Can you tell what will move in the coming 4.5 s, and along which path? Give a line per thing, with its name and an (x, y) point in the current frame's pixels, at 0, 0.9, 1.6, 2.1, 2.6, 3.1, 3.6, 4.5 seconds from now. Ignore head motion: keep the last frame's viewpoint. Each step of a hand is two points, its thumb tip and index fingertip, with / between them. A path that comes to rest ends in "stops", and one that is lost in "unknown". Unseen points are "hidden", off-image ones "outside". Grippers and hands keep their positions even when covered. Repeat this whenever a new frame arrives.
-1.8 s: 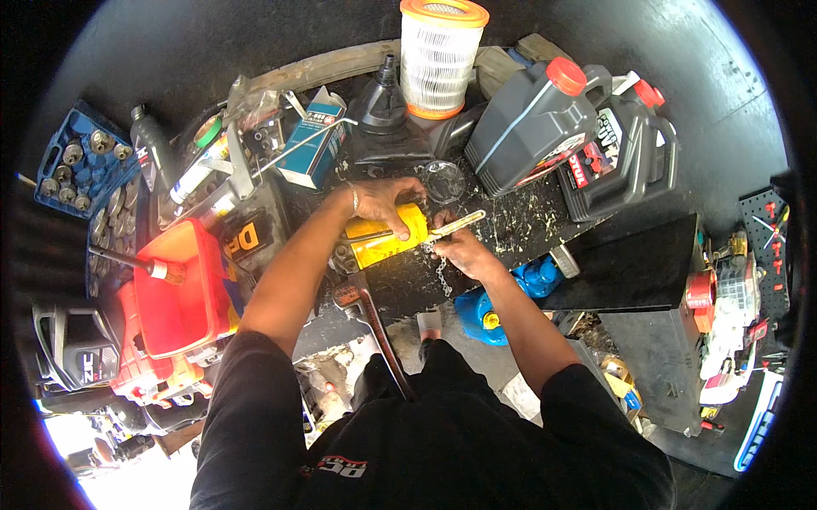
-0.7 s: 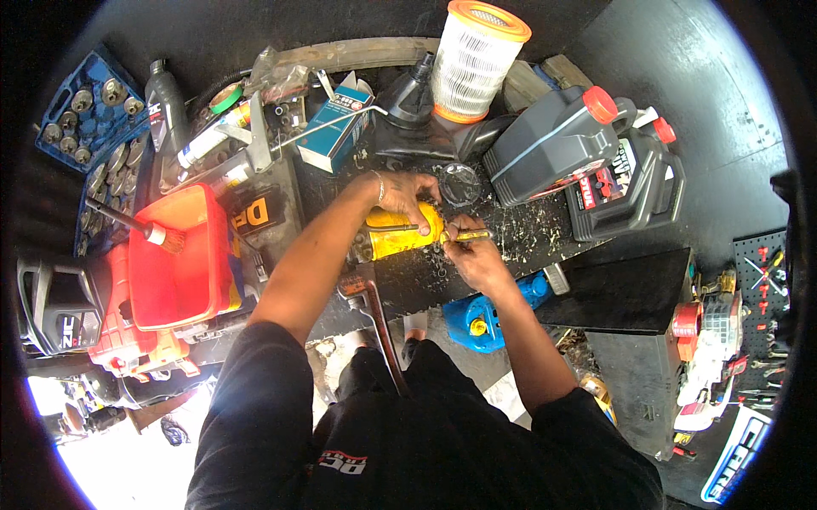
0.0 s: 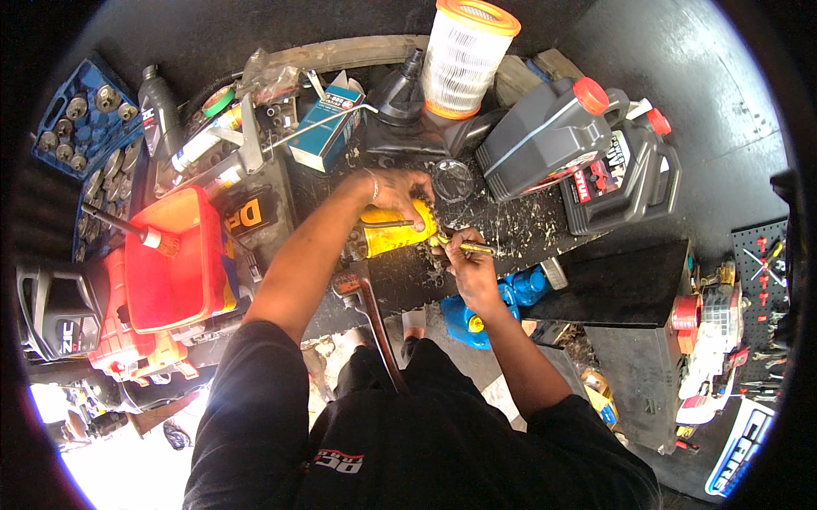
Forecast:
chain wrench with yellow handle: (462, 245) (438, 210) (432, 211) (433, 208) (437, 209) (448, 207) (444, 206) (437, 204)
left hand: (416, 232)/(427, 200) (433, 239)/(441, 222) (431, 237)/(439, 226) (430, 235)/(436, 227) (433, 235)/(442, 225) (442, 231)/(436, 224) (439, 232)/(439, 223) (435, 232)/(439, 226)
right hand: (447, 243)/(450, 244) (452, 228)/(458, 215) (439, 246)/(433, 255) (449, 240)/(438, 249) (456, 239)/(448, 247) (469, 232)/(459, 238) (456, 232)/(449, 240) (441, 235)/(431, 246)

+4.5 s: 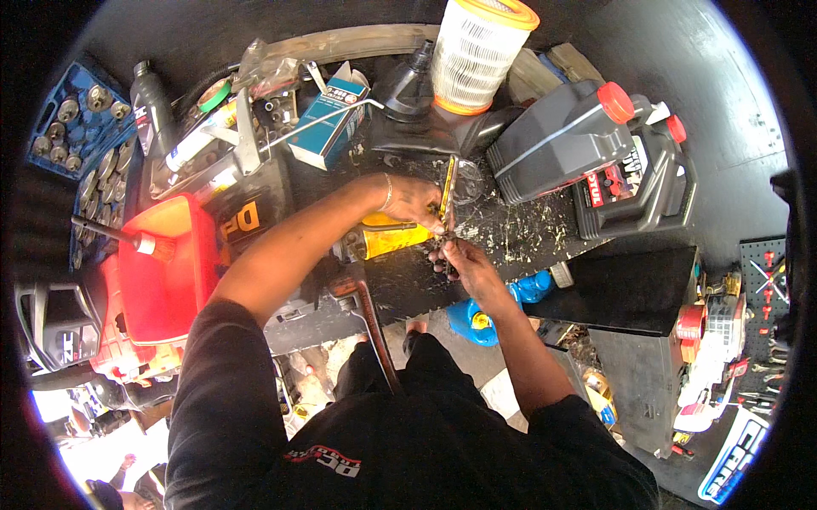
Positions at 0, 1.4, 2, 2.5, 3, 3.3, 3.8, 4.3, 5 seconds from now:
yellow fuel filter with metal head: (391, 236) (390, 235) (383, 227) (384, 227) (385, 230) (381, 228) (370, 228) (372, 230) (375, 247)
chain wrench with yellow handle: (446, 207) (445, 209) (438, 207) (435, 203) (436, 205) (433, 206) (419, 208) (433, 209) (432, 235)
left hand: (442, 237)/(446, 229) (441, 238)/(448, 229) (415, 187)/(424, 191) (419, 198)/(422, 199) (420, 226)/(426, 207) (410, 237)/(421, 203) (403, 232)/(414, 202) (406, 232)/(409, 204) (409, 254)/(420, 214)
right hand: (449, 240)/(438, 250) (450, 237)/(430, 245) (430, 233)/(419, 242) (427, 231)/(427, 214) (430, 235)/(430, 218) (439, 234)/(434, 220) (431, 233)/(416, 228) (437, 161)/(409, 181) (452, 217)/(438, 249)

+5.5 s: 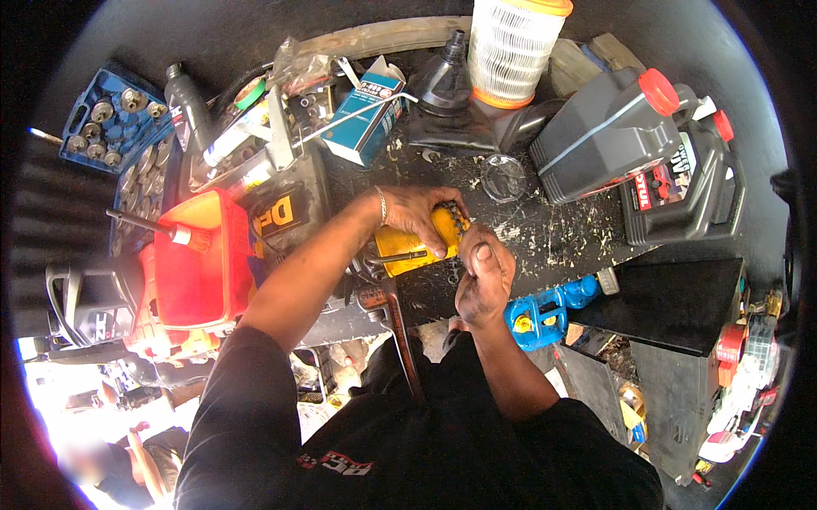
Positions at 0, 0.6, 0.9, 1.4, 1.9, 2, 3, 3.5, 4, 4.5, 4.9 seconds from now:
yellow fuel filter with metal head: (412, 245) (412, 247) (412, 249) (412, 248) (413, 248) (418, 246) (424, 254) (445, 302) (459, 275) (460, 274) (456, 268)
chain wrench with yellow handle: (465, 232) (464, 249) (465, 256) (467, 266) (468, 273) (471, 273) (480, 274) (497, 320) (489, 318) (490, 317) (489, 308)
rusty pipe wrench: (400, 330) (400, 330) (400, 330) (400, 330) (400, 330) (400, 330) (400, 330) (400, 330) (400, 330) (400, 330) (395, 314)
left hand: (438, 258)/(461, 219) (437, 265)/(463, 220) (436, 267)/(462, 221) (438, 265)/(463, 223) (442, 264)/(466, 227) (445, 263)/(468, 228) (446, 272)/(468, 228) (473, 281)/(475, 256) (357, 327)/(356, 313) (349, 325)/(346, 311) (357, 306)/(353, 290)
right hand: (481, 245)/(470, 268) (475, 283)/(469, 294) (477, 303)/(467, 306) (479, 328)/(470, 326) (485, 336)/(472, 333) (486, 334)/(473, 331) (461, 297)/(469, 300) (481, 336)/(488, 320) (475, 326)/(481, 319) (477, 324)/(481, 322) (479, 318)/(480, 317)

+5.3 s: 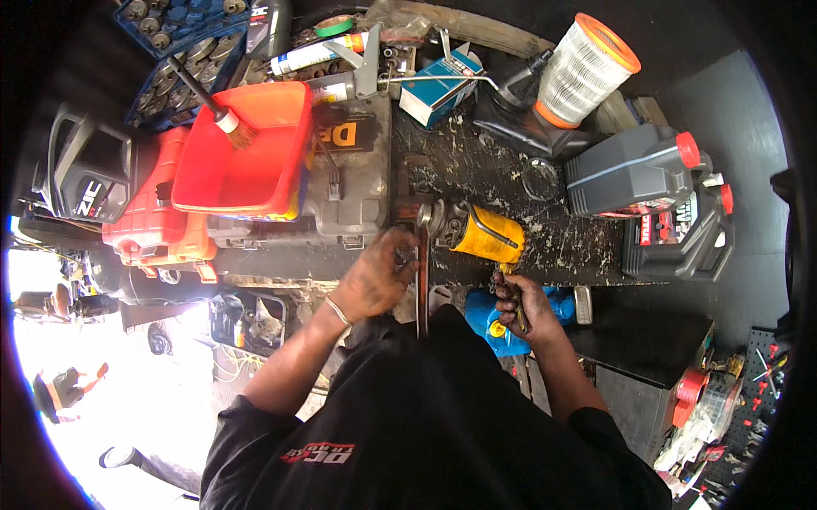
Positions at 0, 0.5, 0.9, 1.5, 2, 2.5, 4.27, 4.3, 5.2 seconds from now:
yellow fuel filter with metal head: (483, 233) (481, 231) (480, 232) (479, 233) (485, 215) (484, 198) (476, 213) (476, 212) (463, 213)
chain wrench with yellow handle: (508, 280) (511, 281) (508, 280) (511, 283) (526, 263) (530, 245) (516, 264) (518, 264) (511, 259)
rusty pipe wrench: (423, 261) (423, 261) (423, 261) (422, 262) (412, 265) (428, 274) (431, 292) stops
left hand: (412, 256)/(412, 234) (424, 190)/(422, 179) (435, 157)/(438, 152) (421, 281)/(395, 259) (413, 300)/(400, 275) (431, 319)/(415, 292) (425, 316)/(422, 306) (411, 297)/(411, 284) (401, 192)/(398, 185)
right hand: (509, 276)/(500, 278) (507, 269)/(506, 276) (503, 270)/(506, 278) (505, 257)/(504, 246) (520, 235)/(518, 253) (519, 218)/(519, 230) (497, 252)/(504, 239) (497, 252)/(505, 240) (494, 256)/(497, 244)

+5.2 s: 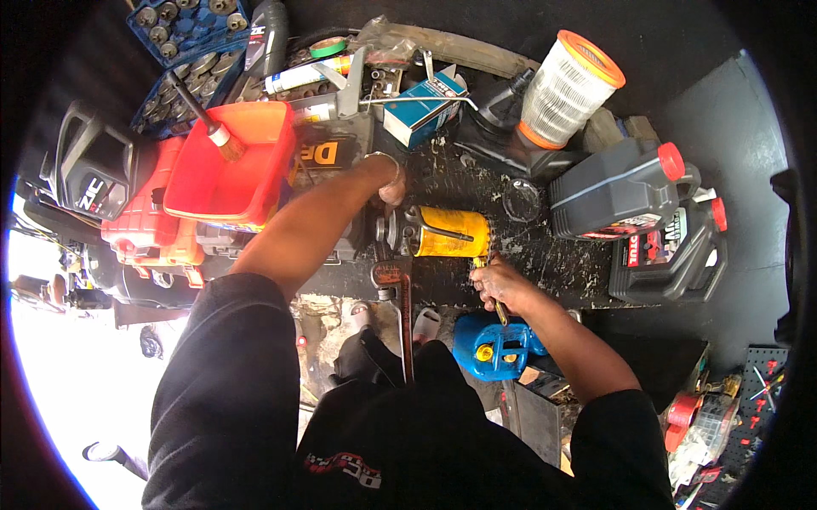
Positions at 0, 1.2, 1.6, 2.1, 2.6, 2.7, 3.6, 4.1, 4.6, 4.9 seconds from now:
yellow fuel filter with metal head: (443, 233) (478, 238) (478, 229) (475, 229) (467, 234) (464, 235) (460, 243) (456, 253) (453, 257) (462, 265)
chain wrench with yellow handle: (489, 280) (524, 275) (531, 260) (534, 261) (523, 259) (519, 259) (506, 263) (501, 270) (500, 270) (514, 274)
rusty pipe wrench: (405, 312) (430, 314) (424, 306) (426, 308) (426, 315) (424, 316) (422, 322) (418, 328) (414, 331) (423, 339)
left hand: (383, 211)/(382, 205) (408, 216)/(420, 200) (408, 203)/(425, 194) (410, 199)/(440, 215) (405, 202)/(435, 227) (405, 206)/(429, 227) (413, 216)/(420, 223) (411, 225)/(415, 226) (409, 231)/(413, 232) (417, 239)/(425, 237)
right hand: (471, 276)/(475, 265) (509, 278)/(509, 267) (516, 262)/(516, 245) (513, 259)/(517, 253) (505, 256)/(510, 255) (506, 264)/(512, 263) (499, 265)/(502, 247) (491, 270)/(499, 250) (484, 271)/(489, 252) (500, 281)/(507, 256)

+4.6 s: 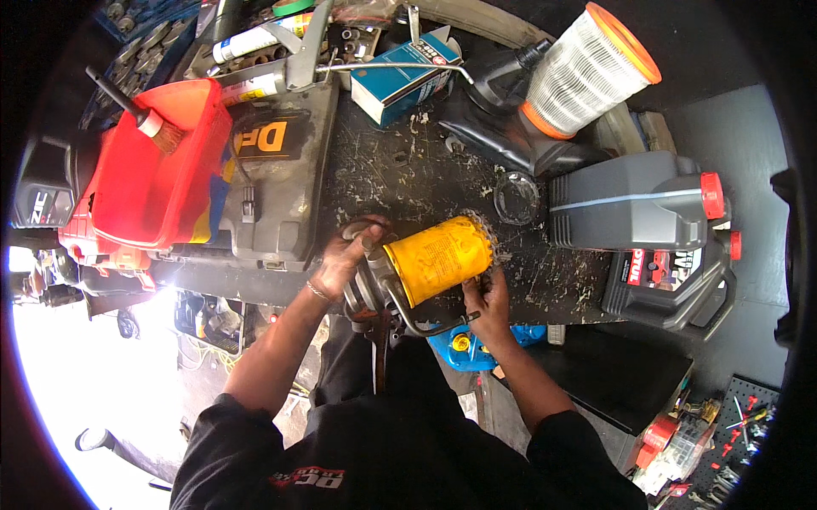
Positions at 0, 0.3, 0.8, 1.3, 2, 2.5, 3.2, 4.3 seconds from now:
yellow fuel filter with metal head: (429, 261) (438, 274) (430, 275) (443, 291) (430, 275) (421, 283) (403, 294) (421, 292)
chain wrench with yellow handle: (484, 278) (500, 286) (498, 283) (514, 293) (497, 290) (485, 287) (475, 276) (494, 281)
rusty pipe wrench: (379, 347) (388, 358) (393, 363) (397, 391) (393, 371) (386, 376) (382, 390) (397, 395)
left hand: (375, 231)/(382, 229) (385, 243)/(395, 238) (365, 237)/(395, 243) (360, 252)/(401, 249) (343, 240)/(387, 241) (339, 248)/(375, 246) (326, 271)/(358, 256) (373, 285)/(384, 260)
right hand: (465, 279)/(473, 255) (483, 295)/(494, 263) (489, 299)/(489, 268) (518, 289)/(499, 308) (504, 282)/(489, 303) (489, 286)/(477, 304) (478, 283)/(464, 291) (474, 297)/(470, 279)

